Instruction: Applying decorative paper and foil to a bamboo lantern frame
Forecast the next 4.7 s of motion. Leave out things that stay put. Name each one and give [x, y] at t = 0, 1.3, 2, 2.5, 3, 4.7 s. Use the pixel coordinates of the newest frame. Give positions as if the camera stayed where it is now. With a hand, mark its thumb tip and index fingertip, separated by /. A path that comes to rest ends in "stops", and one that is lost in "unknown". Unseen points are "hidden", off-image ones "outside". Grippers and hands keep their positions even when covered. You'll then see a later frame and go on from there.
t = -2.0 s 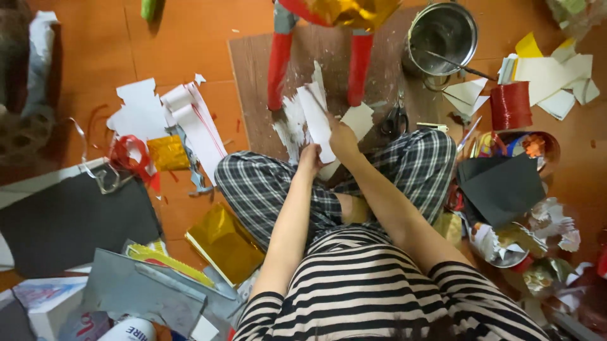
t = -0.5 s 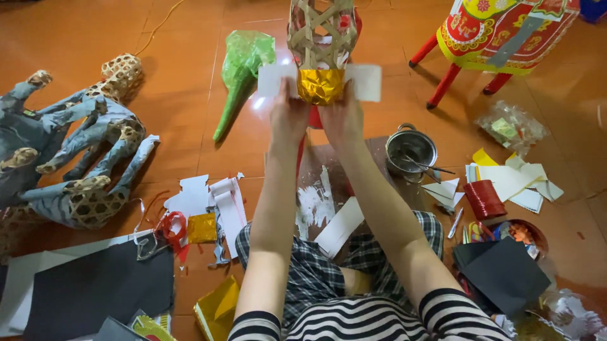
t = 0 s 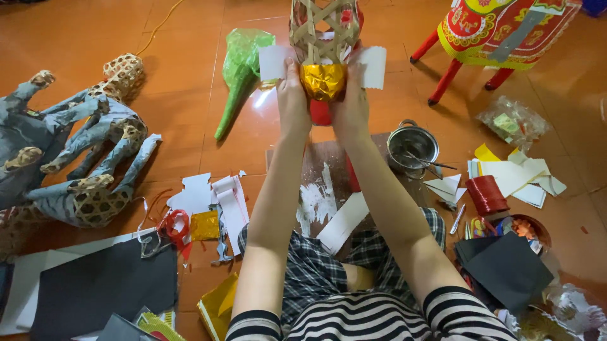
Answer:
red paper-covered bamboo horse frame: [324, 68] [328, 77] [331, 82] [327, 82] [328, 82] [305, 96]
red paper strip with white back: [322, 66] [339, 63] [305, 68] [306, 52] [308, 54] hidden
left hand: [288, 63]/[304, 59] [333, 73]/[289, 38] [297, 70]/[287, 47] [311, 61]/[319, 57] [305, 53]/[299, 68] [356, 62]/[366, 59]
right hand: [353, 72]/[342, 58] [341, 66]/[383, 36] [333, 43]/[374, 10] [329, 43]/[365, 11] [335, 37]/[354, 23] [359, 63]/[359, 80]

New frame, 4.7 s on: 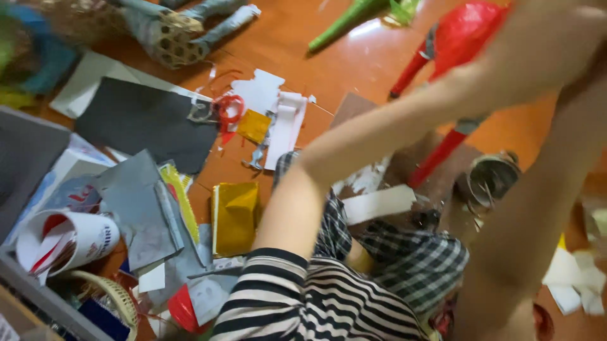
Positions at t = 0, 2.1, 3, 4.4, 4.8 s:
red paper-covered bamboo horse frame: [469, 47] [404, 110] [392, 110] stops
red paper strip with white back: [377, 204] [386, 214] [373, 213] [385, 204] [373, 200]
thin glue brush: [539, 202] [539, 202] [477, 213] [373, 236] [376, 237]
left hand: outside [361, 215]/[350, 204] [357, 211]/[355, 214] [366, 206]/[363, 210] [362, 212]/[359, 212]
right hand: [606, 40]/[574, 62] [446, 125]/[455, 93] [479, 230]/[480, 228] [382, 257]/[378, 249] [382, 259]/[379, 251]

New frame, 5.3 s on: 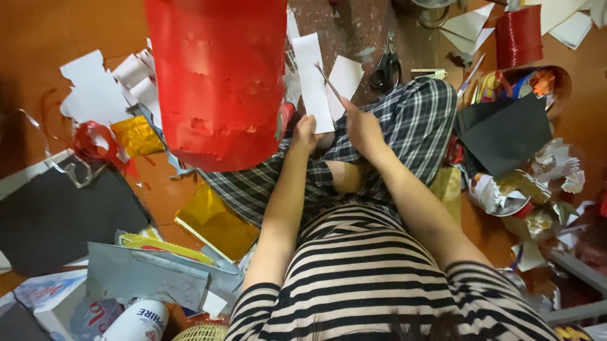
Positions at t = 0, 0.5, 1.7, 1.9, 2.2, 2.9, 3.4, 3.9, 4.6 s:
red paper-covered bamboo horse frame: [220, 62] [220, 62] [220, 62] [220, 62] [220, 62] [263, 17] [254, 34] [256, 12] outside
red paper strip with white back: [313, 83] [312, 76] [295, 54] [258, 14] outside outside outside outside outside
thin glue brush: [331, 85] [324, 58] [465, 2] stops
left hand: [312, 110]/[311, 108] [315, 131]/[319, 115] [252, 110]/[240, 98] [156, 15]/[156, 4] outside outside outside outside outside
right hand: [350, 119]/[340, 100] [340, 83]/[329, 67] [394, 27]/[400, 19] outside outside outside outside outside [370, 66]/[367, 52]

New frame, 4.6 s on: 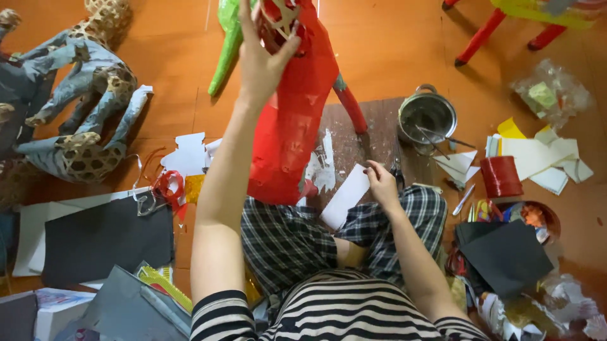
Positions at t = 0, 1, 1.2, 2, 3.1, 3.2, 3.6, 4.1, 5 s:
small gold foil piece: [193, 188] hidden hidden [194, 195] [186, 208] stops
long red-and-white serrated paper strip: hidden hidden hidden hidden [209, 175] [200, 176] [161, 203] [300, 249] [352, 208]
spare white-backed serrated paper strip: hidden hidden hidden hidden [220, 195] [210, 196] [206, 190] stops
left hand: [299, 42]/outside [340, 222]/[343, 212] [302, 222]/[303, 213] [224, 182]/[223, 175] [194, 174]/[191, 170] [182, 173]/[177, 171] [162, 198]/[159, 196] [296, 294]/[292, 234] [357, 224]/[356, 225]
right hand: [369, 170]/[368, 162] [369, 190]/[370, 186] [367, 193]/[370, 193] [375, 206]/[375, 204] [370, 205]/[371, 204] [367, 206]/[368, 204] [342, 218]/[337, 215] [310, 246]/[316, 249] [360, 251]/[357, 245]

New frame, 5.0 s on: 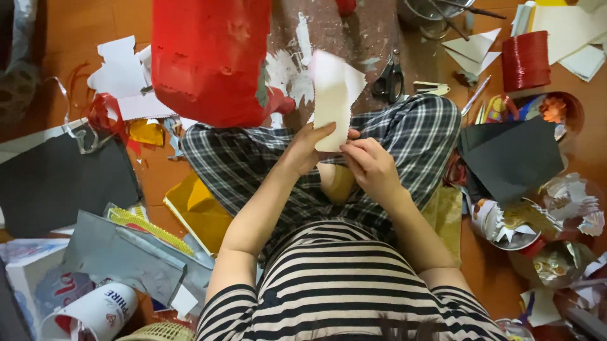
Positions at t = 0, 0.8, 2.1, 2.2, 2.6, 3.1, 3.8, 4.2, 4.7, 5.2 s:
long red-and-white serrated paper strip: [331, 102] [275, 139] [304, 148] [315, 139] [325, 105] [327, 128] [344, 120] [330, 116] [314, 123] [313, 134]
black scissors: [390, 79] [390, 79] [390, 79] [390, 79] [390, 79] [390, 79] [390, 79] [390, 79] [377, 56] [382, 166]
left hand: [339, 121]/[338, 122] [236, 194]/[225, 197] [302, 114]/[306, 107] [304, 111]/[309, 102] [305, 95]/[317, 100] [335, 71]/[345, 72] [341, 98]/[347, 73] [336, 104]/[333, 83] [311, 101]/[318, 90] [313, 113]/[321, 102]
right hand: [342, 152]/[338, 147] [335, 117]/[334, 111] [322, 106]/[318, 102] [330, 101]/[324, 96] [338, 106]/[338, 104] [328, 210]/[324, 209] [360, 94]/[357, 92] [355, 82]/[350, 85] [368, 79]/[390, 43] [394, 207]/[365, 163]

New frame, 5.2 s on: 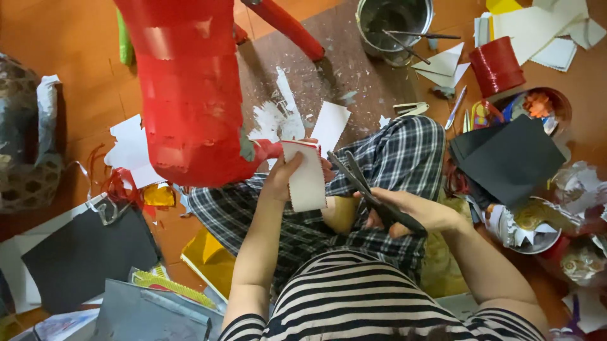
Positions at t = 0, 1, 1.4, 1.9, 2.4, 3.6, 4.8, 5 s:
thin glue brush: [406, 47] [406, 47] [406, 47] [406, 47] [406, 47] [406, 47] [326, 114] [315, 123]
long red-and-white serrated paper strip: [305, 175] [320, 185] [328, 137] [306, 170] [309, 180] [377, 120] [388, 103] [388, 103]
short white-backed paper strip: hidden hidden hidden hidden hidden [356, 139] [322, 125] [320, 124]
black scissors: [372, 197] [367, 158] [320, 197] [356, 208] [358, 200] hidden hidden hidden
left hand: [301, 156]/[307, 144] [332, 173]/[345, 150] [302, 152]/[315, 144] [311, 151]/[310, 139] [316, 175]/[324, 171] [364, 134]/[361, 122] [317, 137]/[317, 139] [323, 137]/[320, 140]
right hand: [389, 238]/[355, 197] [360, 157]/[350, 139] [333, 182]/[324, 171] [348, 244]/[335, 198] [365, 209]/[347, 207] [387, 114]/[385, 96] [373, 138]/[366, 130] [348, 145]/[337, 136]

